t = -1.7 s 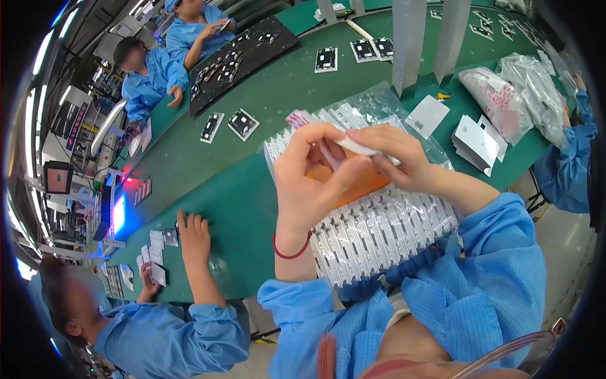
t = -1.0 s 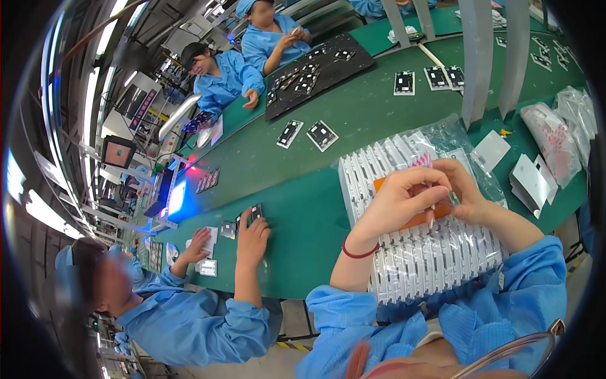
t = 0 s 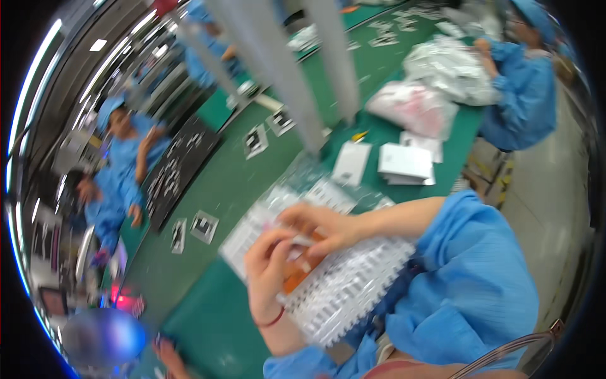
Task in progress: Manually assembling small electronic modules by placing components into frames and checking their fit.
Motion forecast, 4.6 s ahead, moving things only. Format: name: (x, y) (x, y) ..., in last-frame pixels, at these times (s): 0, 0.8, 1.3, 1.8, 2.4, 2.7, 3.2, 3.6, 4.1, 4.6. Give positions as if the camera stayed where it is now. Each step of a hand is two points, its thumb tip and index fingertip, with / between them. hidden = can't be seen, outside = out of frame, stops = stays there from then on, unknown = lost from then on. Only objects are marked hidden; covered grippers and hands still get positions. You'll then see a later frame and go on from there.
bunch of red-and-white backing papers: (271, 230) (274, 220) (269, 222) (271, 224) (260, 258) (206, 271) (207, 245) (224, 256) (222, 254) (201, 241)
black adhesive sheet with cutouts: (301, 239) (315, 211) (305, 217) (299, 225) (303, 234) (281, 236) (292, 246) (295, 248) (290, 253) (290, 256)
left hand: (286, 242)/(289, 234) (291, 236)/(265, 199) (284, 224)/(261, 200) (280, 228)/(257, 201) (256, 263)/(249, 220) (176, 281)/(168, 245) (246, 244)/(235, 233) (267, 249)/(263, 248) (267, 251)/(261, 252) (225, 243)/(221, 236)
right hand: (308, 261)/(278, 217) (334, 214)/(311, 168) (323, 230)/(299, 192) (327, 251)/(289, 192) (325, 255)/(291, 208) (309, 246)/(285, 202) (313, 254)/(288, 223) (319, 252)/(293, 220) (326, 232)/(314, 233) (331, 195)/(348, 194)

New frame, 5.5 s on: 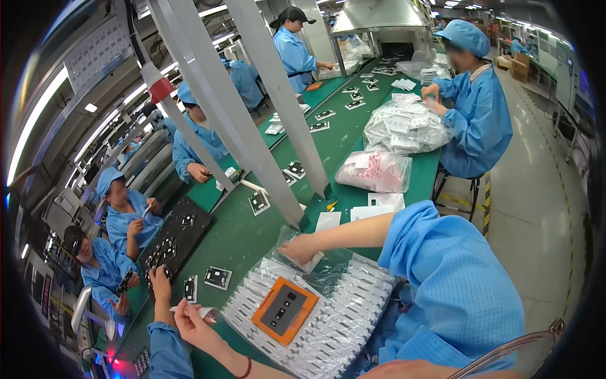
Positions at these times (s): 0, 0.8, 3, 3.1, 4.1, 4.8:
bunch of red-and-white backing papers: (205, 313) (188, 305) (222, 307) (222, 309) (225, 320) (222, 319)
white plastic frame: (301, 254) (306, 228) (287, 298) (287, 298) (293, 301) (292, 306)
left hand: (186, 306)/(182, 300) (195, 301)/(174, 295) (260, 308)/(257, 304) (261, 309)/(258, 305) (265, 312)/(258, 312) (263, 315)/(257, 314)
right hand: (300, 259)/(280, 251) (313, 212)/(307, 210) (292, 291)/(279, 284) (291, 292)/(279, 285) (295, 295)/(284, 288) (289, 280)/(278, 265)

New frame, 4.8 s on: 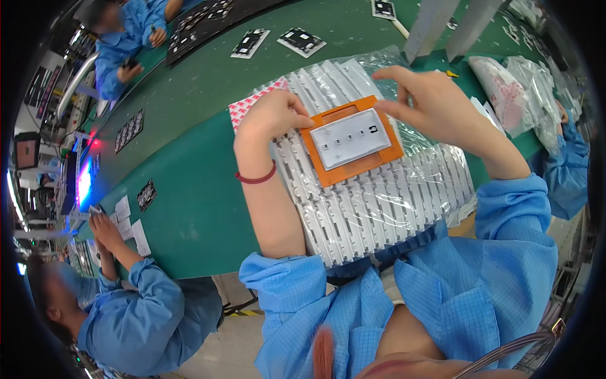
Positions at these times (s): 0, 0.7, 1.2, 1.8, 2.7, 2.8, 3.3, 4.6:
bunch of red-and-white backing papers: (251, 104) (257, 109) (259, 96) (258, 96) (127, 182) (125, 178) (162, 143) (348, 66)
white plastic frame: (349, 138) (346, 145) (343, 143) (440, 117) (235, 189) stops
black adhesive sheet with cutouts: hidden hidden (494, 126) (494, 126) (494, 126) (494, 126) (486, 120) (419, 106)
left hand: (309, 125)/(301, 120) (311, 130)/(302, 125) (309, 121)/(300, 118) (295, 121)/(289, 107) (100, 200)/(80, 183) (102, 190)/(80, 177) (124, 145)/(103, 125) (374, 98)/(376, 91)
right hand: (389, 108)/(385, 81) (365, 162)/(341, 122) (356, 151)/(343, 130) (447, 128)/(445, 114) (223, 182)/(222, 144) (238, 167)/(228, 122) (469, 127)/(474, 112) (395, 127)/(367, 90)

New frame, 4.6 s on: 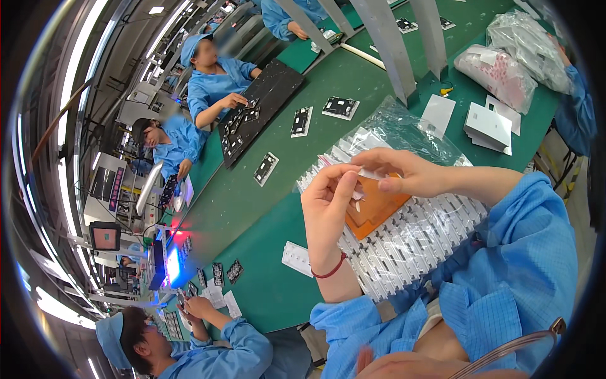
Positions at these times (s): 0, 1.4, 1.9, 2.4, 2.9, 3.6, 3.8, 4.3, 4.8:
bunch of red-and-white backing papers: (328, 163) (339, 159) (333, 158) (343, 160) (347, 164) (337, 162) (347, 160) (320, 172) (280, 168)
black adhesive sheet with cutouts: (372, 175) (378, 176) (375, 166) (372, 154) (371, 167) (360, 163) (357, 156) (372, 149) (372, 190)
left hand: (352, 177)/(355, 169) (364, 176)/(366, 163) (350, 177)/(350, 159) (354, 170)/(340, 136) (352, 171)/(339, 135) (356, 165)/(329, 134) (371, 169)/(335, 132) (307, 179)/(289, 148) (316, 173)/(312, 169)
right hand: (378, 188)/(356, 166) (385, 190)/(360, 164) (374, 192)/(365, 139) (397, 172)/(381, 118) (392, 203)/(372, 138) (415, 188)/(367, 140) (373, 170)/(367, 152) (397, 128)/(402, 131) (392, 169)/(396, 173)

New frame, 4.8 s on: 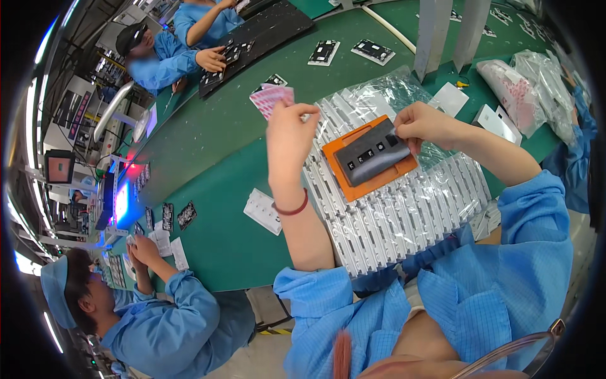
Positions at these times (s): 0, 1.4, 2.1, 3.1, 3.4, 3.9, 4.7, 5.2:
bunch of red-and-white backing papers: (272, 100) (288, 126) (263, 105) (233, 126) (234, 129) (238, 127) (298, 104) (301, 111)
white plastic frame: hidden hidden hidden hidden (381, 96) (426, 83) (385, 125) (397, 137)
left hand: (312, 116)/(309, 111) (336, 143)/(329, 147) (304, 111)/(300, 102) (290, 107)/(285, 93) (292, 110)/(286, 96) (296, 112)/(292, 96) (336, 111)/(337, 117) (382, 132)/(354, 103)
right hand: (399, 135)/(400, 141) (436, 118)/(434, 106) (425, 141)/(419, 137) (386, 117)/(382, 119) (402, 104)/(401, 99) (445, 82)/(447, 79) (426, 150)/(403, 123) (403, 120)/(389, 116)

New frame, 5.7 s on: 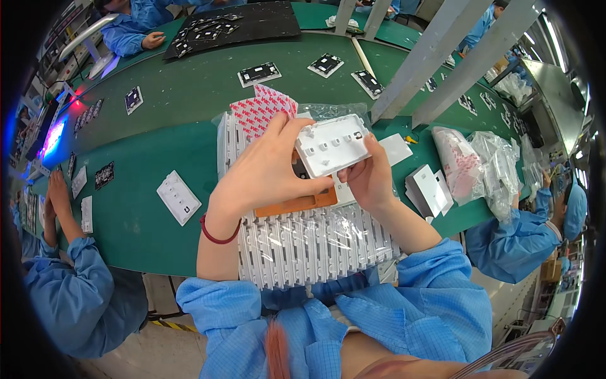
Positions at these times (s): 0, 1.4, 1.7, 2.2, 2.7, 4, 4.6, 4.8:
bunch of red-and-white backing papers: (261, 111) (259, 117) (253, 116) (200, 98) (223, 123) (211, 133) (206, 135) (212, 131)
white plastic frame: (334, 145) (332, 151) (328, 148) (339, 117) (299, 172) (297, 175) (294, 180) (294, 180)
left hand: (323, 186)/(307, 124) (309, 190)/(298, 135) (307, 189)/(296, 132) (261, 142)/(252, 103) (261, 153)/(258, 148) (264, 158)/(257, 153) stops
right hand: (369, 135)/(345, 134) (378, 130)/(344, 140) (374, 130)/(346, 143) (356, 134)/(351, 130) (320, 179)/(314, 147) (314, 178)/(311, 152) (343, 163)/(337, 127) (341, 184)/(316, 167)

